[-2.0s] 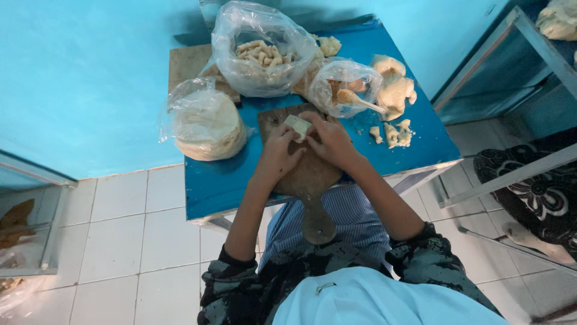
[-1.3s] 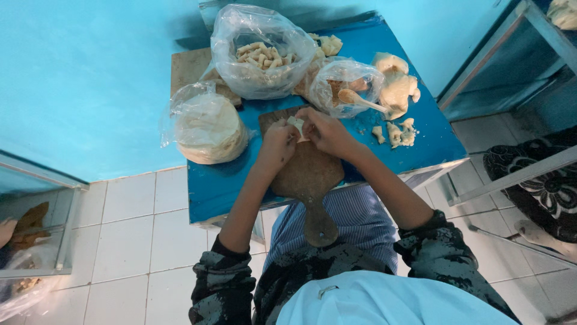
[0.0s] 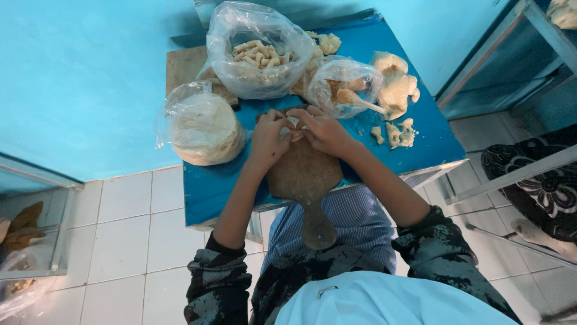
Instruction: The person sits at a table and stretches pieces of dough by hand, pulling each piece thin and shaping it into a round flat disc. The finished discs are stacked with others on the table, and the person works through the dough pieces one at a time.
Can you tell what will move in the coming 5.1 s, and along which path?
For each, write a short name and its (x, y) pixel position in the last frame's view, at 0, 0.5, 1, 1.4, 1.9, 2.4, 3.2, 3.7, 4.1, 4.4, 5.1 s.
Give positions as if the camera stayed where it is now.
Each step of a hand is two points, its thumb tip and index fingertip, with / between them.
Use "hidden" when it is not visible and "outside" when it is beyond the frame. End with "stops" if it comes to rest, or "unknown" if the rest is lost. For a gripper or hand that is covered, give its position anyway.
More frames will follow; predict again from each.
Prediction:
small plastic spoon: (359, 100) (359, 100) (359, 100) (359, 100) (354, 84) (359, 86) (356, 88) (347, 84) (357, 88) (354, 99) (306, 120)
left hand: (290, 136)/(290, 129) (283, 118)/(281, 109) (297, 124)/(281, 96) (288, 115)/(274, 94) (284, 110)/(273, 100) (289, 111)/(277, 102) (286, 117)/(274, 112) (288, 133)/(276, 129) (285, 131)/(273, 126) (284, 130)/(277, 129) (280, 125)/(273, 120)
right hand: (302, 132)/(289, 113) (302, 131)/(287, 108) (303, 122)/(301, 93) (306, 127)/(293, 96) (354, 84)/(364, 63) (370, 87)/(379, 73) (372, 84)/(385, 72) (351, 85)/(360, 74) (379, 85)/(392, 74) (381, 96)/(394, 83) (327, 115)/(331, 105)

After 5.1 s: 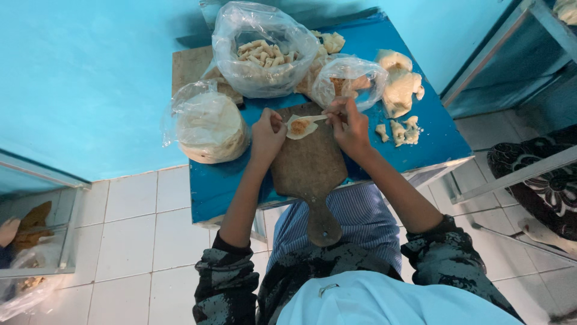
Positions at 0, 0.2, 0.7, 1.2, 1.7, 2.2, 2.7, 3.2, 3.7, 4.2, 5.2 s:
small plastic spoon: (310, 119) (310, 119) (312, 119) (311, 120) (309, 120) (357, 86) hidden hidden hidden hidden hidden
left hand: (284, 125)/(277, 120) (286, 125)/(278, 119) (292, 126)/(282, 119) (287, 128)/(279, 121) (286, 127)/(277, 121) (292, 125)/(286, 119) (297, 131)/(294, 125) (299, 130)/(299, 127) (299, 130)/(299, 126) (299, 137)/(297, 131) (292, 127)/(294, 122)
right hand: (331, 114)/(335, 104) (331, 114)/(335, 104) (333, 113)/(337, 104) (332, 115)/(336, 109) (332, 116)/(334, 107) (375, 90)/(383, 79) (318, 128)/(318, 106) (311, 123)/(313, 100) (308, 134)/(305, 104) (305, 136)/(297, 108) (306, 124)/(291, 96)

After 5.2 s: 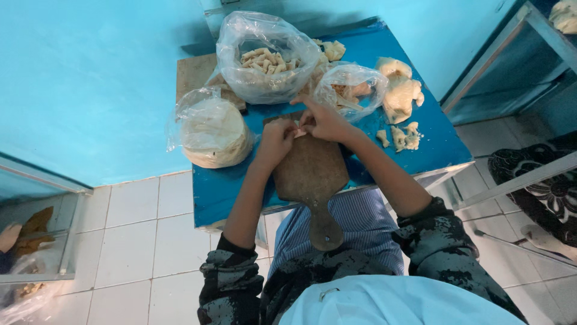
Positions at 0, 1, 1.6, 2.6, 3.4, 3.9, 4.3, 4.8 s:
small dough wrapper piece: (299, 131) (297, 128) (293, 127) (290, 112) hidden hidden hidden hidden
clear plastic bag of dough discs: (214, 130) (214, 130) (214, 130) (214, 130) (216, 129) (214, 122) stops
left hand: (293, 133)/(295, 128) (292, 135)/(293, 131) (289, 127)/(287, 124) (293, 121)/(279, 100) (179, 120)/(180, 118) (200, 103)/(165, 91) (176, 94)/(160, 74) (188, 107)/(172, 88)
right hand: (307, 130)/(292, 103) (306, 129)/(287, 106) (300, 127)/(286, 110) (296, 117)/(296, 89) (252, 90)/(244, 58) (255, 113)/(231, 89) (249, 85)/(228, 81) (234, 147)/(208, 135)

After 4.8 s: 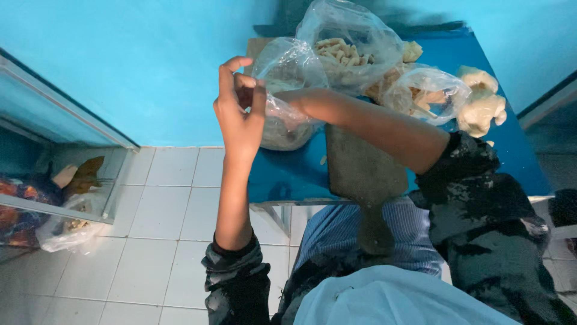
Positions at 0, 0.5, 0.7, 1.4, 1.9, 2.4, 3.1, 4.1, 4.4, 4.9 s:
clear plastic bag of dough discs: (286, 101) (284, 111) (284, 112) stops
stack of round dough discs: hidden hidden hidden hidden hidden (275, 114) (276, 123) (276, 118) (276, 120) (284, 99)
left hand: (256, 86)/(247, 65) (271, 143)/(243, 119) (280, 140)/(247, 114) (278, 140)/(247, 114) (281, 141)/(245, 114) (283, 141)/(249, 121) (279, 144)/(256, 129) (277, 136)/(263, 124) (277, 136)/(263, 125) (278, 139)/(250, 112)
right hand: (281, 133)/(259, 117) (284, 129)/(261, 111) (286, 128)/(263, 111) (292, 134)/(265, 112) (282, 133)/(259, 118) (287, 126)/(265, 95) (294, 138)/(267, 111) (292, 140)/(267, 103) (281, 133)/(260, 107) (294, 114)/(280, 83)

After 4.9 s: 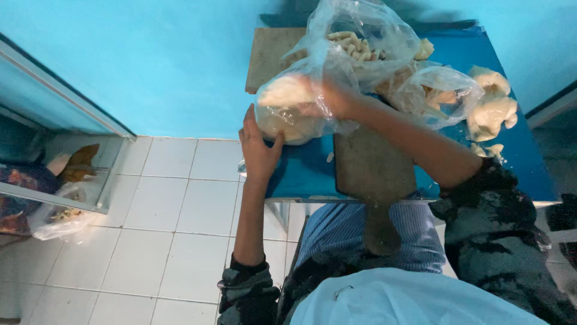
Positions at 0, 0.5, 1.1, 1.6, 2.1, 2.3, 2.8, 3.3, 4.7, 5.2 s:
clear plastic bag of dough discs: (290, 110) (298, 111) (295, 106) (330, 107) stops
stack of round dough discs: (288, 93) (374, 57) (417, 102) (397, 132) (352, 156) (359, 158) (359, 163) (369, 169) (373, 177) (395, 167)
stack of round dough discs: hidden hidden hidden hidden hidden hidden hidden hidden (348, 164) (301, 153)
left hand: (281, 134)/(253, 105) (319, 147)/(302, 98) (258, 100)/(254, 63) (272, 101)/(258, 82) (347, 178)/(332, 142) (354, 186)/(344, 147) (352, 187)/(345, 154) (353, 191)/(354, 155) (335, 176)/(335, 163) (270, 160)/(271, 146)
right hand: (298, 109)/(285, 76) (403, 61)/outside (453, 108)/(474, 62) (417, 142)/(459, 104) (349, 204)/(390, 156) (356, 201)/(395, 155) (356, 204)/(389, 159) (364, 196)/(402, 153) (376, 184)/(408, 147) (430, 175)/(454, 147)

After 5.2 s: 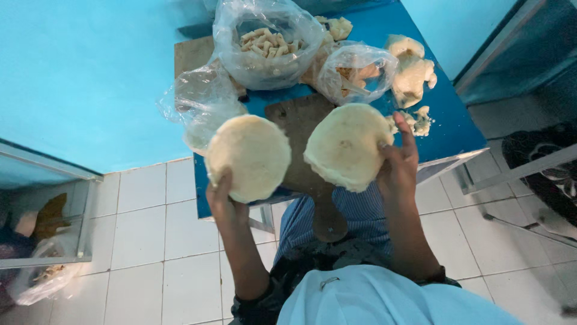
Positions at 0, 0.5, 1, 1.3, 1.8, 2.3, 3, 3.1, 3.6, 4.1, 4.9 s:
stack of round dough discs: (348, 147) (345, 154) (308, 162) (296, 159) (307, 162) (314, 167) (311, 171) (310, 172) (311, 173) (312, 176) (307, 188)
stack of round dough discs: (249, 158) (220, 120) stops
left hand: (225, 171)/(225, 156) (231, 138)/(225, 106) (285, 188)/(282, 168) (294, 189)/(288, 168) (315, 202)/(308, 179) (312, 198)/(309, 192) (325, 200)/(308, 187) (321, 197)/(307, 187) (318, 200)/(307, 190) (328, 206)/(308, 194) (297, 183)/(283, 180)
right hand: (380, 147)/(397, 114) (378, 154)/(394, 119) (338, 159)/(355, 118) (314, 187)/(328, 156) (318, 195)/(333, 160) (321, 202)/(338, 158) (332, 195)/(336, 160) (330, 196)/(334, 160) (331, 199)/(333, 163) (322, 202)/(336, 153) (325, 185)/(331, 149)

